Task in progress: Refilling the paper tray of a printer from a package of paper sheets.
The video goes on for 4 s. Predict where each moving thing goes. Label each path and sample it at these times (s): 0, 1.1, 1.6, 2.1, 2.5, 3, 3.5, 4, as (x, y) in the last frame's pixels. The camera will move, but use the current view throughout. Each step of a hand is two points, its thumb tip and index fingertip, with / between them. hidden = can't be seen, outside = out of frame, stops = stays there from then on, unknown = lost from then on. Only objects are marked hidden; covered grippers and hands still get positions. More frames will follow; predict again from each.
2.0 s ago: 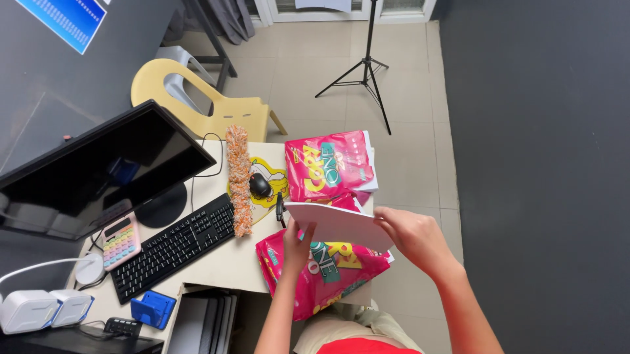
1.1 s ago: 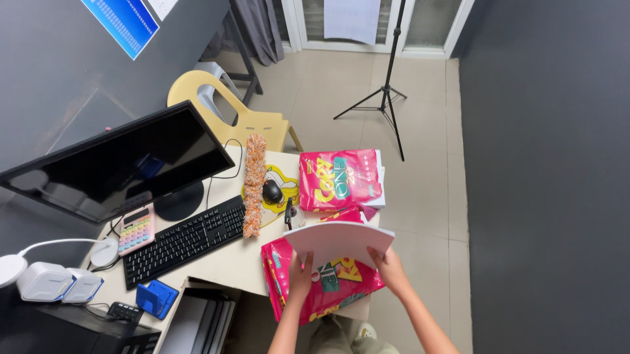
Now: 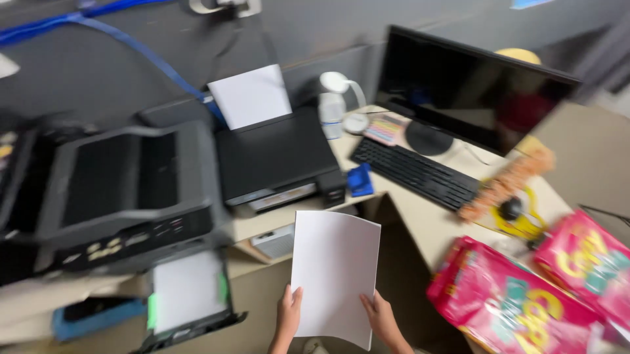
stack of white paper sheets: (335, 275) (185, 311) (184, 288) (178, 283) stops
left hand: (301, 289)/(298, 288) (155, 329)/(152, 329) (155, 297)/(149, 297) (140, 322)/(140, 314) (125, 321)/(126, 310) (132, 326)/(135, 314) (127, 320)/(127, 306) (129, 319)/(131, 306)
right hand: (361, 296)/(360, 291) (214, 302)/(215, 297) (206, 290)/(208, 278) (211, 285)/(212, 274) (203, 290)/(206, 282) (207, 291)/(212, 279) stops

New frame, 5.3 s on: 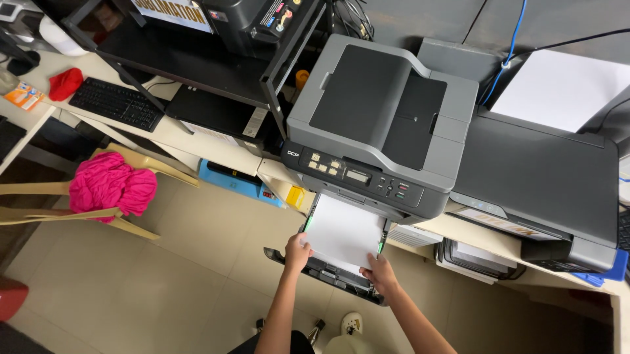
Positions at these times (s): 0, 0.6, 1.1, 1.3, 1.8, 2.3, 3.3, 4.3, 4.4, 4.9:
black printer paper tray: (336, 258) (336, 258) (336, 258) (336, 258) (336, 258) (336, 258) (336, 258) (356, 225) (360, 225) (364, 233)
left hand: (307, 242)/(306, 234) (311, 253)/(305, 249) (315, 252)/(308, 248) (316, 252)/(308, 249) (317, 256)/(308, 250) (330, 233)/(319, 215) (309, 282)/(309, 274) (324, 221)/(334, 215) (324, 220)/(335, 213) (331, 230)/(338, 223)
right hand: (369, 253)/(365, 255) (367, 262)/(375, 255) (364, 263)/(369, 256) (364, 265)/(369, 260) (368, 268)/(373, 255) (368, 242)/(372, 251) (332, 298)/(324, 298) (365, 241)/(359, 227) (367, 241)/(363, 228) (355, 245)/(347, 233)

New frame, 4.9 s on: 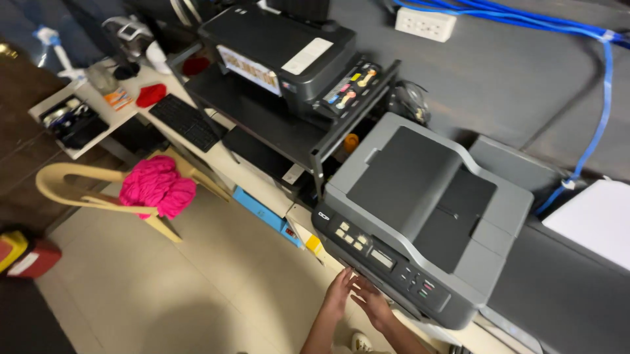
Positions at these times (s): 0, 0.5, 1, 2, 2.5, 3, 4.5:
clear container of plastic sleeves: (102, 80) (102, 80) (102, 80) (102, 80) (102, 80) (102, 80) (58, 98)
left hand: (340, 270)/(350, 265) (260, 285)/(266, 277) (156, 284)/(167, 280) (83, 167)/(95, 166) (64, 125)/(69, 122) (66, 107)/(68, 105) (51, 108)/(55, 107)
right hand: (359, 293)/(355, 278) (293, 278)/(285, 272) (198, 255)/(192, 254) (111, 152)/(107, 153) (71, 122)/(68, 120) (78, 102)/(73, 96) (68, 95)/(71, 95)

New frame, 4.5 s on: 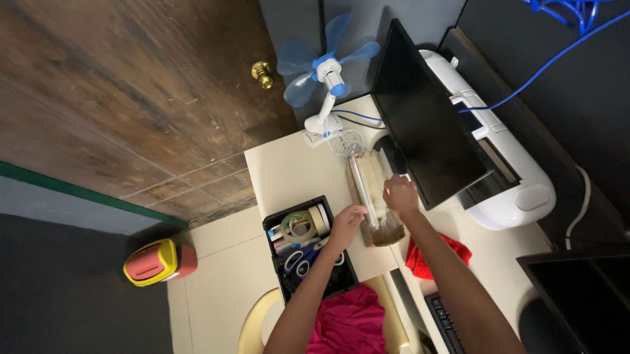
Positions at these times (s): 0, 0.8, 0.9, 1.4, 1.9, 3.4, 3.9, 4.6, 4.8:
clear container of plastic sleeves: (375, 197) (381, 181) (381, 181) (381, 181) (381, 181) (381, 213) (401, 281) outside outside
left hand: (362, 213)/(365, 210) (350, 226)/(351, 226) (345, 225)/(345, 227) (338, 266)/(334, 265) (338, 271)/(333, 271) (381, 251)/(367, 232) (378, 328)/(386, 295) outside outside
right hand: (385, 191)/(388, 190) (364, 218)/(364, 217) (365, 217)/(365, 215) (357, 253)/(356, 250) (357, 263)/(354, 256) (408, 255)/(407, 239) (408, 341)/(431, 311) outside outside

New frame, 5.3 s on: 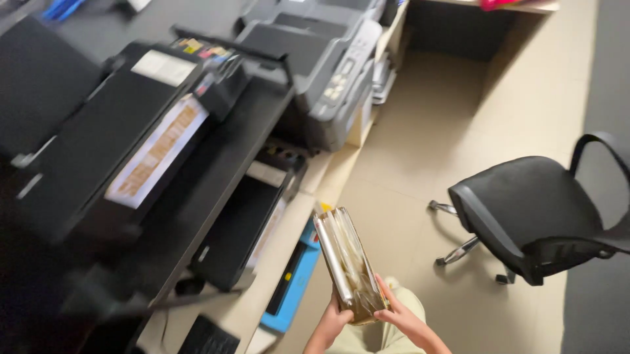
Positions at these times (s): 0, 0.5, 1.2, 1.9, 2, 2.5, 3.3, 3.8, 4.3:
clear container of plastic sleeves: (348, 264) (405, 183) (366, 184) (341, 200) (341, 198) (340, 196) (344, 195) (343, 195) (358, 186)
left hand: (351, 313)/(343, 281) (409, 235)/(395, 212) (376, 216)/(361, 206) (355, 214)/(337, 212) (355, 215)/(339, 214) (349, 213)/(348, 212) (350, 212)/(352, 215) (350, 213)/(351, 213) (367, 211)/(353, 209)
right hand: (377, 315)/(377, 276) (432, 228)/(423, 202) (388, 204)/(378, 192) (360, 208)/(351, 202) (359, 206)/(349, 199) (353, 204)/(346, 195) (359, 201)/(353, 196) (359, 200)/(353, 196) (365, 200)/(363, 186)

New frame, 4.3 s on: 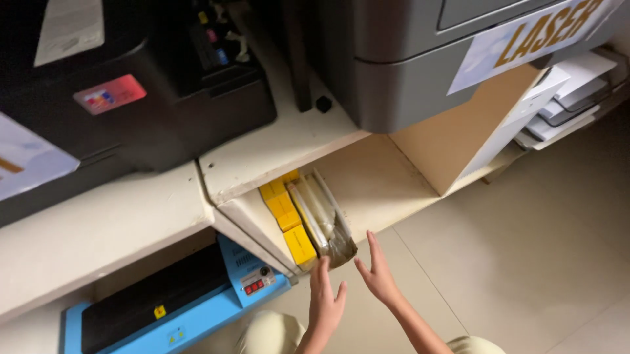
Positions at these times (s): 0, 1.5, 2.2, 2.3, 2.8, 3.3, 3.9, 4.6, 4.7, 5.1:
left hand: (344, 281)/(319, 257) outside unknown
right hand: (356, 258)/(370, 231) outside unknown

